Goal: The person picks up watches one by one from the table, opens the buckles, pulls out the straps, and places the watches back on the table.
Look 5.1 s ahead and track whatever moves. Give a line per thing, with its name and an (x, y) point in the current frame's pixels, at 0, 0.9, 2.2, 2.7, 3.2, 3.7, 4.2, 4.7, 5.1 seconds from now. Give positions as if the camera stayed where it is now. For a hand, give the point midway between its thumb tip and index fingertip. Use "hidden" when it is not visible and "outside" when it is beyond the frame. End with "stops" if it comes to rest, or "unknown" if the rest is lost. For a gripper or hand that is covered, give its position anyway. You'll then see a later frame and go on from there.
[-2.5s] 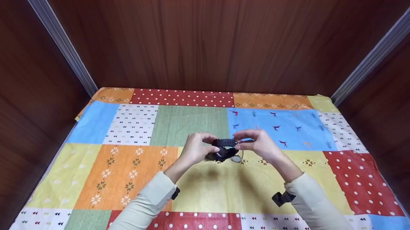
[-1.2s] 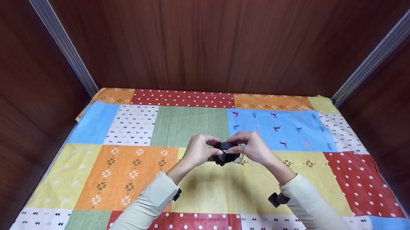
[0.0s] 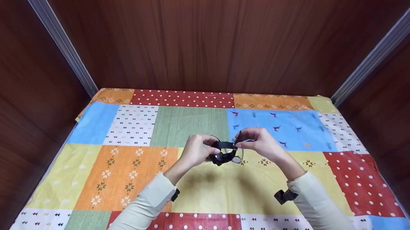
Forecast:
left hand: (222, 144) (220, 146) (231, 141) (230, 143) (229, 145) (229, 145) (230, 144) (227, 143) (227, 141)

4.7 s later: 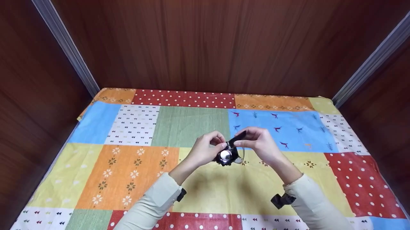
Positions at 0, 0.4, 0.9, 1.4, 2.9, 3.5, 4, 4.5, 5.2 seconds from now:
left hand: (229, 143) (228, 141) (227, 143) (227, 143) (227, 145) (226, 144) (224, 144) (221, 140) (218, 141)
right hand: (237, 138) (237, 136) (234, 137) (233, 146) (236, 144) (237, 144) stops

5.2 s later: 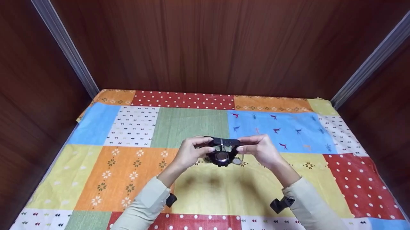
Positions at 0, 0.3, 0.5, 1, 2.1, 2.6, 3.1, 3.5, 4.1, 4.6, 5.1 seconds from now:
chunky black sports watch: (222, 153) (222, 154) (222, 153) (222, 154) (224, 153) (224, 153) (225, 152) (225, 153) (215, 154) (205, 160) (191, 164)
left hand: (217, 142) (217, 143) (217, 144) (215, 144) (215, 143) (215, 142) (212, 138) (213, 135) (204, 135) (191, 143) (181, 149)
right hand: (239, 143) (239, 143) (239, 143) (238, 144) (240, 143) (240, 143) (245, 137) (242, 136) (232, 135) (218, 142) (206, 149)

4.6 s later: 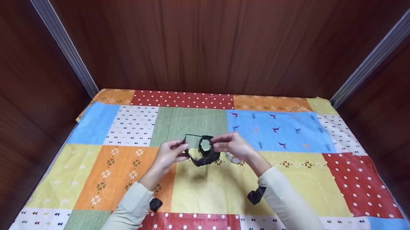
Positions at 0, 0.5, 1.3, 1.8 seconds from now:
chunky black sports watch: (204, 159) (190, 163) (184, 168) (183, 164)
left hand: (190, 142) (180, 149) (175, 153) (175, 154)
right hand: (217, 141) (205, 148) (199, 156) (201, 156)

